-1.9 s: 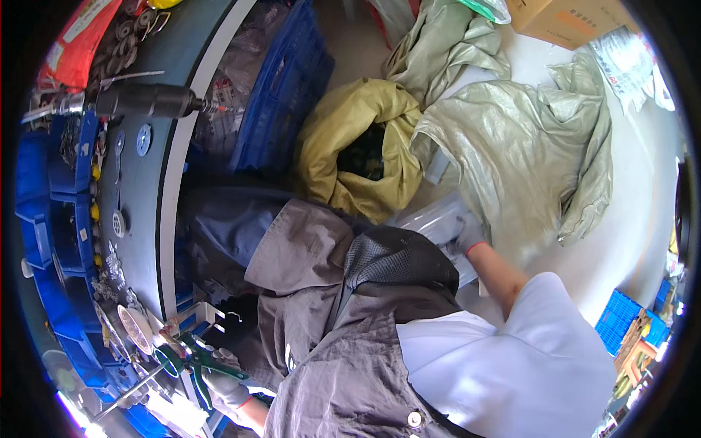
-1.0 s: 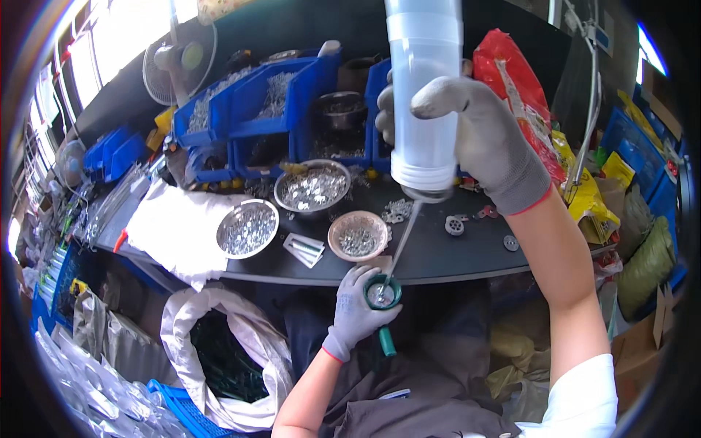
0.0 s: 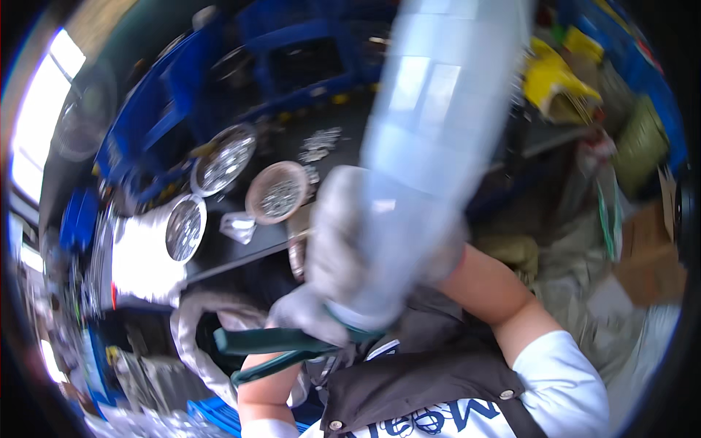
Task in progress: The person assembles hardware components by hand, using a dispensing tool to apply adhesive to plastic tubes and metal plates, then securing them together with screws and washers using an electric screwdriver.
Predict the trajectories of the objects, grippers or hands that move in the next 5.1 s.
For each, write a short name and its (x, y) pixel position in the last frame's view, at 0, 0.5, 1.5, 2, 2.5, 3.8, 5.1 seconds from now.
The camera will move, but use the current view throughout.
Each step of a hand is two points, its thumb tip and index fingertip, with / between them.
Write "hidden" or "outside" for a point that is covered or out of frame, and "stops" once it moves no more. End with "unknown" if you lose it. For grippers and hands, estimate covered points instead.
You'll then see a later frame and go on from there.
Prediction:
green caulking gun handle with plunger rod: (318, 337) (315, 314) (319, 309) (283, 323) (246, 320) (255, 367) (409, 282)
translucent plastic tube: (433, 142) (370, 190) (373, 296) (415, 321) (383, 284) (169, 185) (350, 307)
green end cap: hidden hidden (497, 285) (528, 316) (515, 239) hidden (270, 335)
left hand: (332, 337)/(354, 293) (282, 273)/(259, 230) (291, 308)/(276, 264) (299, 356)/(293, 313) (284, 326)/(267, 291) (250, 312)/(226, 262) (388, 303)/(405, 298)
right hand: (427, 275)/(340, 219) (457, 247)/(455, 242) (509, 270)/(498, 270) (559, 306)/(528, 236) (500, 234)/(494, 228) (433, 189)/(399, 210) (389, 229)/(381, 206)

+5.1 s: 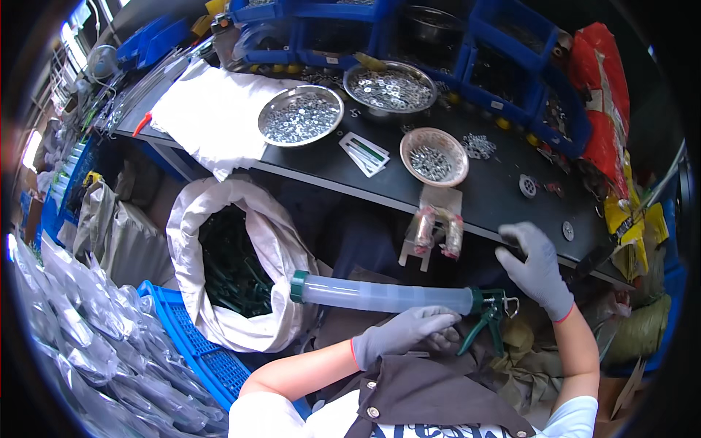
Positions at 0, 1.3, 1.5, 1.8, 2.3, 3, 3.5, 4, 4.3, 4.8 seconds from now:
translucent plastic tube: (386, 298) (386, 298) (386, 298) (386, 298) (386, 298) (386, 298) (386, 298) (398, 302) (399, 303) (404, 305)
green and white sticker label: (365, 152) (350, 184) (352, 175) (384, 177) (409, 234) (480, 259) (411, 293) (409, 294) (410, 294) (416, 295)
white label backing paper: hidden (355, 186) (357, 177) (386, 181) (399, 236) (361, 253) hidden hidden hidden hidden
left hand: (449, 319)/(456, 321) (357, 190)/(366, 198) (360, 189)/(367, 194) (397, 207)/(406, 206) (419, 268)/(425, 260) (333, 263)/(338, 263) (338, 291)/(335, 259) (379, 325)/(393, 305) (378, 325)/(393, 302) (381, 316)/(402, 305)
right hand: (497, 256)/(503, 233) (376, 212)/(371, 176) (389, 194)/(389, 165) (413, 189)/(410, 194) (442, 268)/(439, 253) (489, 283)/(483, 276) (425, 341)/(424, 309) (424, 340)/(424, 310) (425, 338)/(424, 309) (429, 336)/(428, 309)

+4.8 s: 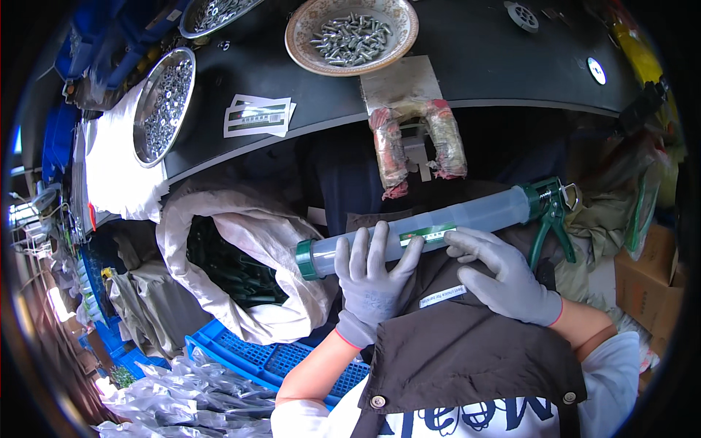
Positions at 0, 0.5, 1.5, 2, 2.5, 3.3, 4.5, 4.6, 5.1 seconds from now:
green caulking gun handle with plunger rod: (548, 208) (568, 206) hidden (190, 72) (141, 210) (81, 133) hidden hidden hidden
translucent plastic tube: (422, 232) (426, 225) (484, 28) (410, 128) (292, 205) (270, 74) (408, 6) outside hidden
green end cap: (306, 260) (313, 254) hidden hidden (489, 329) (566, 284) hidden hidden hidden
clear plastic sleeve bag: (118, 164) (118, 164) (118, 164) (111, 168) (113, 166) (85, 174) outside hidden hidden
left hand: (401, 256)/(419, 238) (451, 246)/(447, 200) (203, 180)/(158, 176) (159, 195)/(154, 199) (139, 182)/(146, 175) (75, 214)/(70, 210) (613, 289)/(672, 220) unknown
right hand: (465, 274)/(452, 237) (517, 217)/(508, 188) (498, 250)/(483, 162) (520, 290)/(465, 226) (349, 278)/(335, 250) (404, 16)/(270, 178) (499, 139)/(501, 31) (511, 130)/(517, 29) unknown

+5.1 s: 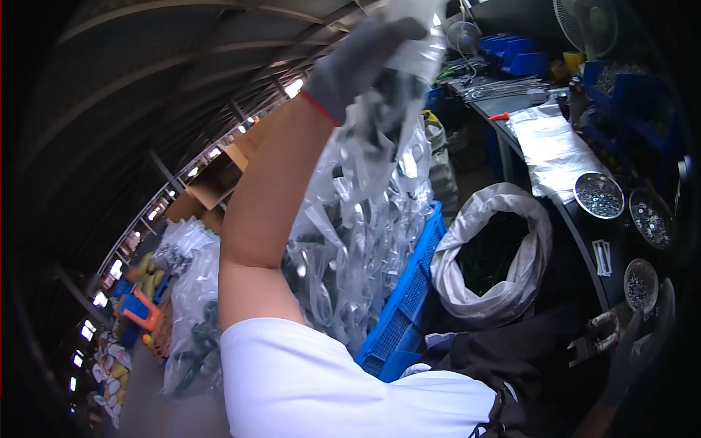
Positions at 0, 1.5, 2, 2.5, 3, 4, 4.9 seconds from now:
green caulking gun handle frame: hidden hidden (500, 238) (618, 303) (594, 249) (646, 298) (665, 307)
left hand: (428, 43)/(436, 53) (496, 286)/(484, 278) (508, 234)/(509, 219) (557, 341)/(585, 311) (590, 268)/(600, 252) (629, 318)/(650, 290) (650, 325)/(662, 310)

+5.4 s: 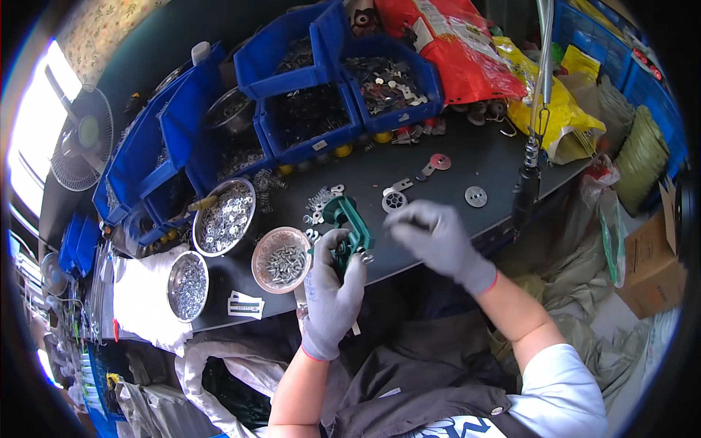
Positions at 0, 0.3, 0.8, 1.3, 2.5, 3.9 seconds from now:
green caulking gun handle frame: (347, 230) (335, 214) (372, 226) (344, 199) (224, 268) (334, 252)
small metal spring: (367, 258) (359, 244) (396, 254) (364, 215) hidden hidden
metal release lever: hidden hidden (409, 142) (375, 226) (226, 280) hidden
left hand: (353, 256)/(345, 234) (348, 242)/(339, 220) (380, 253)/(365, 227) (353, 217)/(351, 205) (240, 301)/(234, 266) (342, 280)/(340, 248)
right hand: (397, 226)/(394, 217) (421, 167)/(420, 157) (423, 146)/(416, 141) (405, 261)/(391, 233) (328, 254)/(335, 236) (553, 156)/(557, 149)

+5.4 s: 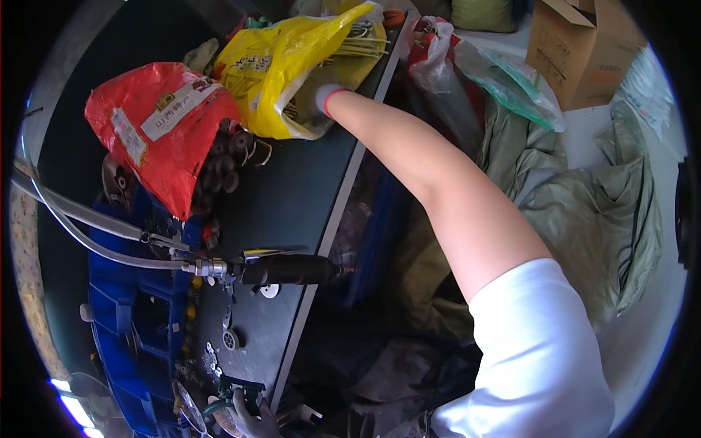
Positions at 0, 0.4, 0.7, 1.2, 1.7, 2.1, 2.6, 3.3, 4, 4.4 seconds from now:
green caulking gun handle frame: (239, 394) (238, 400) (239, 400) (239, 395) (233, 392) (237, 397) (205, 416) outside outside outside
metal release lever: hidden hidden hidden hidden hidden hidden (218, 418) outside outside outside
hooked metal plunger rod: hidden hidden hidden (371, 104) (371, 100) (395, 97) (313, 365) (261, 424) (259, 411) outside
yellow plastic sack of rods: (301, 71) (257, 91) (243, 106) stops
left hand: (260, 400)/(235, 391) (261, 408)/(232, 395) (260, 409)/(232, 400) (264, 407)/(238, 400) (262, 406)/(236, 397) (265, 408)/(238, 399) (234, 427)/(206, 413) outside outside outside
right hand: (282, 111)/(280, 87) (278, 85)/(281, 60) (343, 107)/(340, 103) (397, 92)/(407, 80) (383, 103)/(392, 108) (425, 76)/(416, 88) (388, 376)/(354, 376) (311, 435)/(282, 431) (291, 419)/(274, 408) outside

